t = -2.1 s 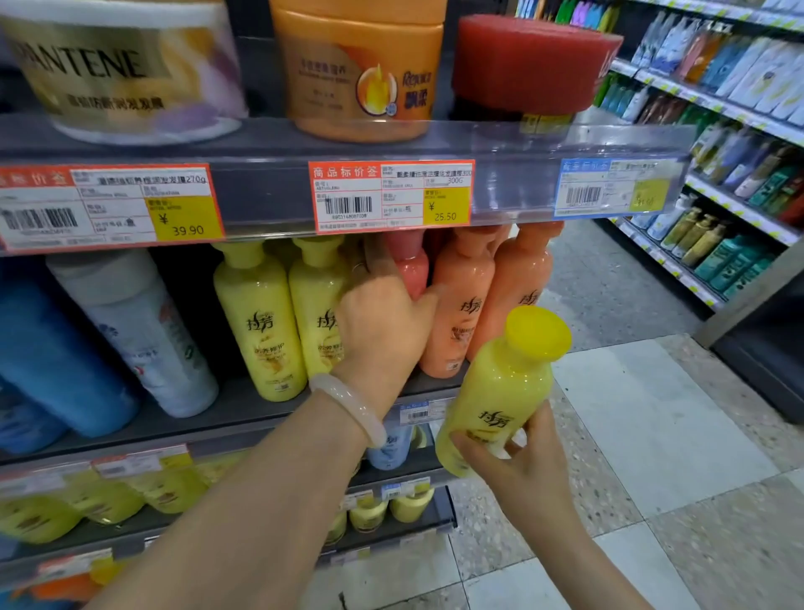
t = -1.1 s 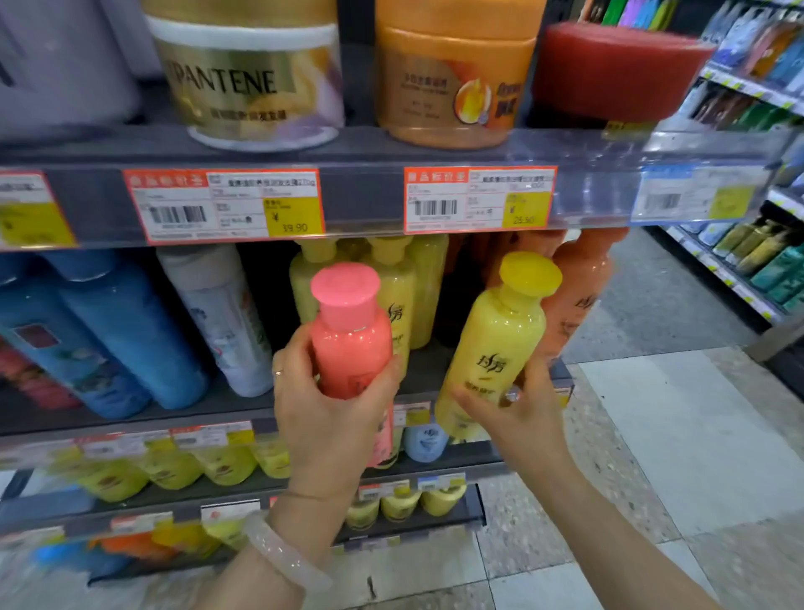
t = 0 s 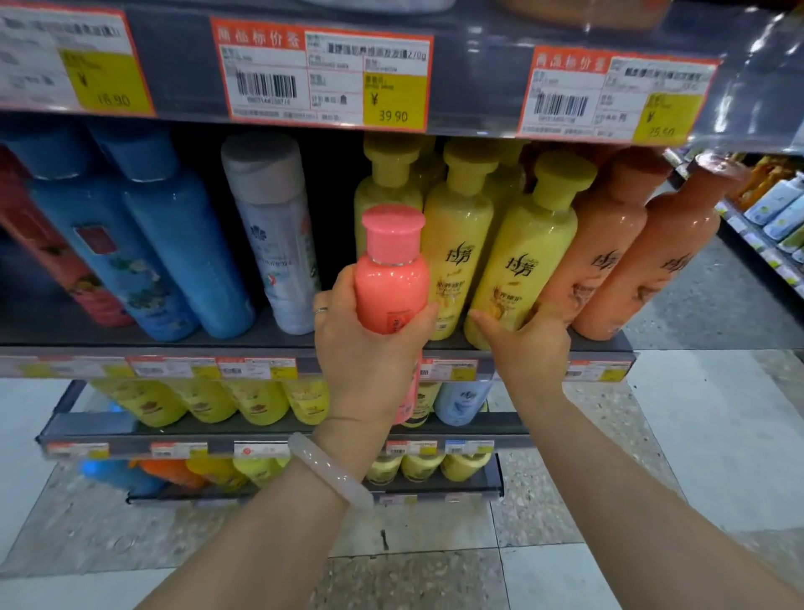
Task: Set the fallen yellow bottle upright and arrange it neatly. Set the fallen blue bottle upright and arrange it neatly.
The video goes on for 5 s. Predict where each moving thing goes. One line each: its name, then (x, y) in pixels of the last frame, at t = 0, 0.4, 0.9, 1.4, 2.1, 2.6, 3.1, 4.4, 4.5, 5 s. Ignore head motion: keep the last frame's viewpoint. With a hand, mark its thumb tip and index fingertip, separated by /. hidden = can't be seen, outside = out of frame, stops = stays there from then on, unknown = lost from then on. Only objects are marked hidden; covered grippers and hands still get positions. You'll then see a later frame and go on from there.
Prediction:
yellow bottle with yellow cap: (524, 255) (521, 257) (278, 288) stops
pink bottle: (392, 308) (382, 308) (291, 320) outside outside outside outside stops
blue bottle with floral label: (107, 245) (107, 245) (107, 245) (107, 245) (107, 245) (107, 245) (107, 245) (114, 223) (109, 223) (117, 228)
left hand: (440, 303)/(392, 270) (431, 304)/(375, 267) (350, 328)/(280, 273) (40, 386)/outside outside (24, 267)/outside (168, 328)/(135, 284) (163, 277)/(109, 239) (158, 267)/(102, 227) (168, 270)/(116, 238)
right hand: (473, 307)/(517, 307) (483, 312)/(521, 310) (282, 406)/(307, 356) outside/(9, 372) (51, 351)/(94, 304) (125, 340)/(156, 310) (180, 307)/(247, 260) (180, 273)/(228, 226) (180, 268)/(222, 220) (172, 275)/(218, 220)

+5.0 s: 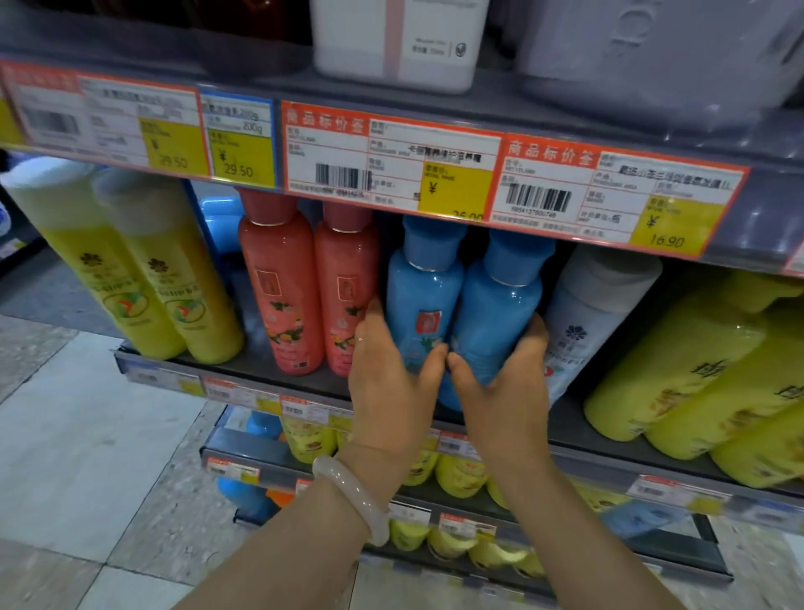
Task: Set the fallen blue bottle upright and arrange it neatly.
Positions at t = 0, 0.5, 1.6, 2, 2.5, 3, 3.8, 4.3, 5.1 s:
blue bottle with floral label: (422, 302) (405, 349) (148, 429) (131, 411) (110, 413) (31, 382) (63, 340) (238, 383) (303, 373)
blue bottle with floral label: (495, 314) (497, 344) (346, 382) (470, 318) (432, 306) (415, 313) stops
yellow bottle with white cap: (170, 270) (170, 270) (170, 270) (170, 270) (170, 270) (170, 270) (191, 304) (463, 402) (493, 332)
left hand: (442, 344)/(395, 303) (444, 384)/(392, 319) (215, 459)/(153, 417) (196, 445)/(137, 402) (176, 448)/(113, 405) (76, 418)/(39, 373) (94, 385)/(60, 337) (263, 431)/(234, 377) (334, 420)/(303, 372)
right hand: (447, 350)/(501, 303) (435, 392)/(486, 333) (304, 440)/(342, 369) (430, 342)/(482, 302) (397, 327)/(446, 299) (159, 391)/(226, 333) (140, 341)/(203, 294) (407, 408)/(477, 378) (445, 344)/(494, 331)

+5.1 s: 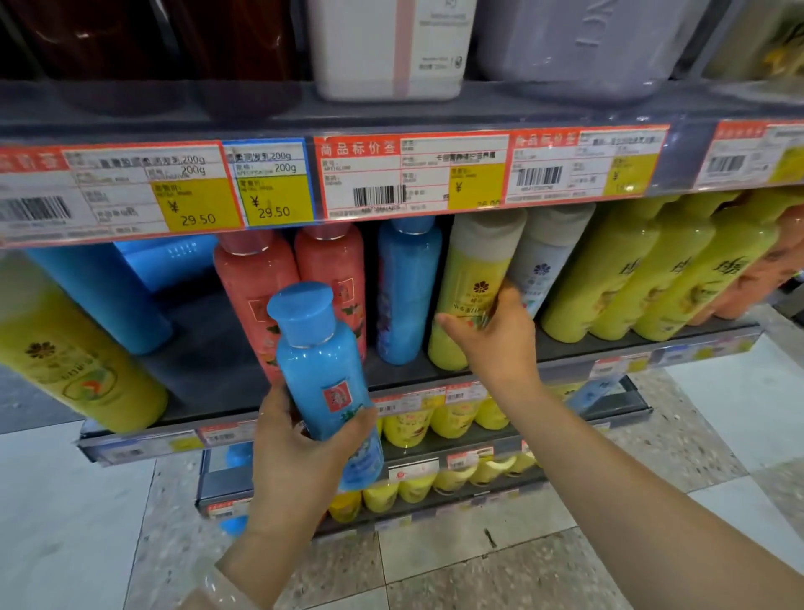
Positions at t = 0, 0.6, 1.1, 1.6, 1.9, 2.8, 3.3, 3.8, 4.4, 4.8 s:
blue bottle with floral label: (327, 384) (210, 428) outside outside (53, 318) (48, 334) stops
blue bottle with floral label: (407, 289) (407, 289) (407, 289) (407, 289) (407, 289) (407, 289) (415, 265) (415, 291) (184, 377) (127, 353)
yellow bottle with white cap: (69, 352) (69, 352) (85, 337) (147, 341) (150, 340) (419, 415) (530, 396) (505, 388) (412, 328) (403, 298)
left hand: (373, 413)/(333, 382) (268, 456)/(222, 414) outside (34, 331)/outside (97, 353)/(80, 299) (335, 390)/(307, 319) (444, 250)/(394, 249) (461, 300)/(387, 263) (247, 370)/(146, 328) (172, 338)/(82, 309)
right hand: (438, 313)/(472, 288) (315, 393)/(326, 365) (11, 408)/(98, 337) (94, 377)/(160, 329) (103, 373)/(168, 324) (344, 439)/(415, 390) (469, 439)/(520, 385) (452, 434)/(494, 384) (376, 355)/(416, 320) (364, 323)/(415, 305)

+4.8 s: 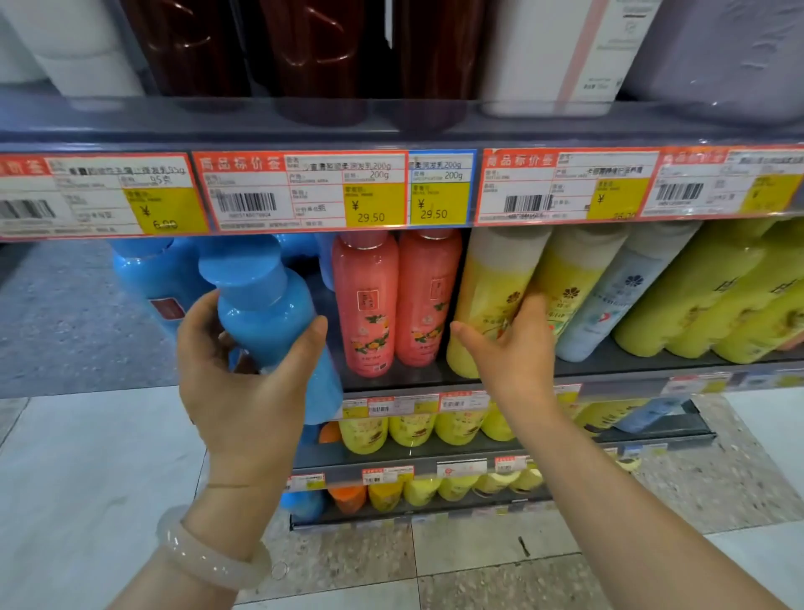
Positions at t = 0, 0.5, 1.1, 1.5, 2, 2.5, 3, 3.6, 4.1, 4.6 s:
pink bottle: (366, 302) (366, 302) (366, 302) (372, 299) (362, 294) (354, 292) (352, 289) (347, 289) (344, 295) (344, 295)
pink bottle: (426, 296) (426, 296) (426, 296) (426, 296) (426, 296) (426, 296) (427, 281) (417, 283) stops
blue bottle with floral label: (276, 330) (287, 312) (290, 297) (284, 297) (277, 297) (279, 294) (270, 296) stops
yellow bottle with white cap: (495, 299) (490, 304) (489, 297) (490, 288) (490, 288) (490, 288) (490, 288) (490, 288) (490, 288) (488, 278)
left hand: (315, 320)/(240, 289) (315, 276)/(252, 248) (328, 303)/(272, 274) (327, 333)/(280, 313) (314, 358)/(263, 326) (326, 346)/(264, 329) (366, 351)/(330, 330) (358, 354)/(333, 332) (366, 365)/(332, 344) (412, 360)/(384, 330)
right hand: (451, 320)/(500, 307) (453, 343)/(488, 327) (447, 358)/(480, 342) (341, 358)/(381, 337) (335, 350)/(379, 330) (332, 352)/(369, 335) (398, 331)/(437, 313) (384, 340)/(428, 322) (429, 355)/(471, 338) (443, 334)/(490, 316)

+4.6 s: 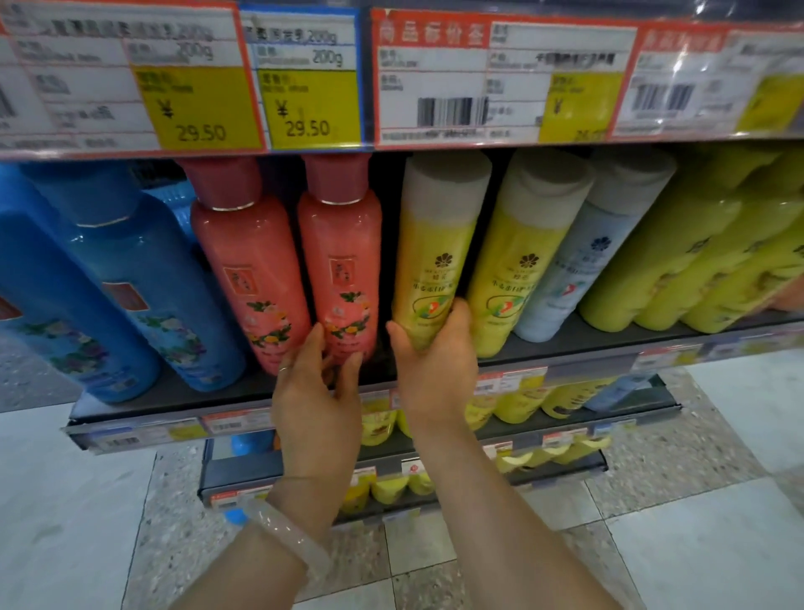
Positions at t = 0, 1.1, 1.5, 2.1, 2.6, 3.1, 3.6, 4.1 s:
pink bottle: (251, 274) (251, 274) (251, 274) (251, 274) (251, 274) (251, 274) (251, 274) (276, 261)
pink bottle: (340, 262) (340, 262) (340, 262) (340, 262) (340, 262) (348, 255) (357, 246) (361, 249)
yellow bottle with white cap: (524, 255) (510, 248) (506, 244) (531, 248) stops
yellow bottle with white cap: (435, 249) (432, 253) (432, 253) (432, 253) (445, 242) (457, 242) stops
pale blue bottle with white cap: (589, 247) (612, 239) (610, 247) stops
left hand: (354, 352)/(319, 319) (507, 341)/(479, 298) (484, 325)/(473, 301) (425, 369)/(397, 323) (420, 369)/(411, 311) (361, 372)/(326, 329) (356, 384)/(339, 324) (217, 358)/(163, 339)
right hand: (390, 319)/(444, 296) (544, 300)/(582, 283) (489, 319)/(510, 288) (421, 339)/(447, 294) (423, 318)/(443, 288) (356, 347)/(379, 308) (355, 332)/(371, 307) (238, 337)/(291, 308)

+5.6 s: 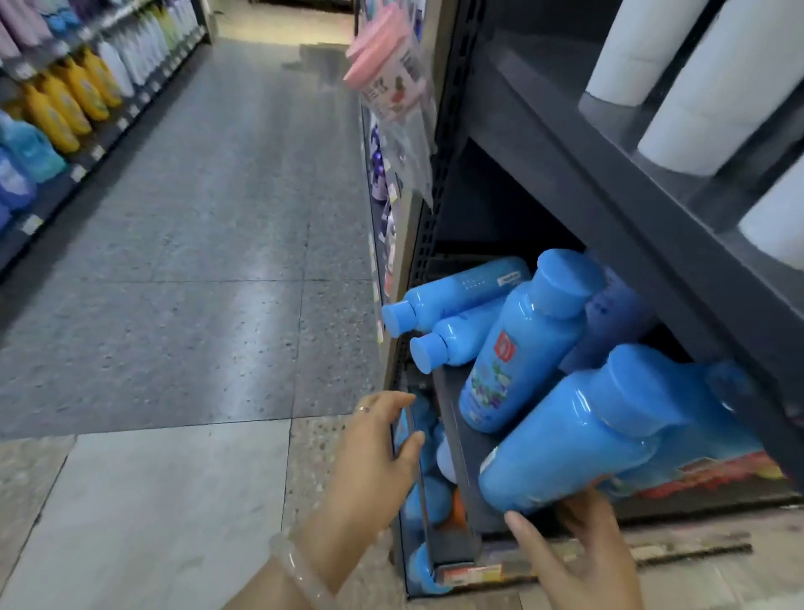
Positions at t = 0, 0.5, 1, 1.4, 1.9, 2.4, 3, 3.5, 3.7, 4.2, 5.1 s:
blue bottle with floral label: (467, 333) (467, 333) (458, 273) (447, 199) (487, 257) (493, 274) stops
blue bottle with floral label: (457, 293) (457, 293) (457, 293) (457, 293) (457, 293) (457, 293) (457, 293) (425, 273) (415, 233) (456, 219) (485, 228)
blue bottle with floral label: (525, 346) (525, 346) (525, 346) (525, 346) (525, 346) (525, 346) (546, 352) (539, 337) stops

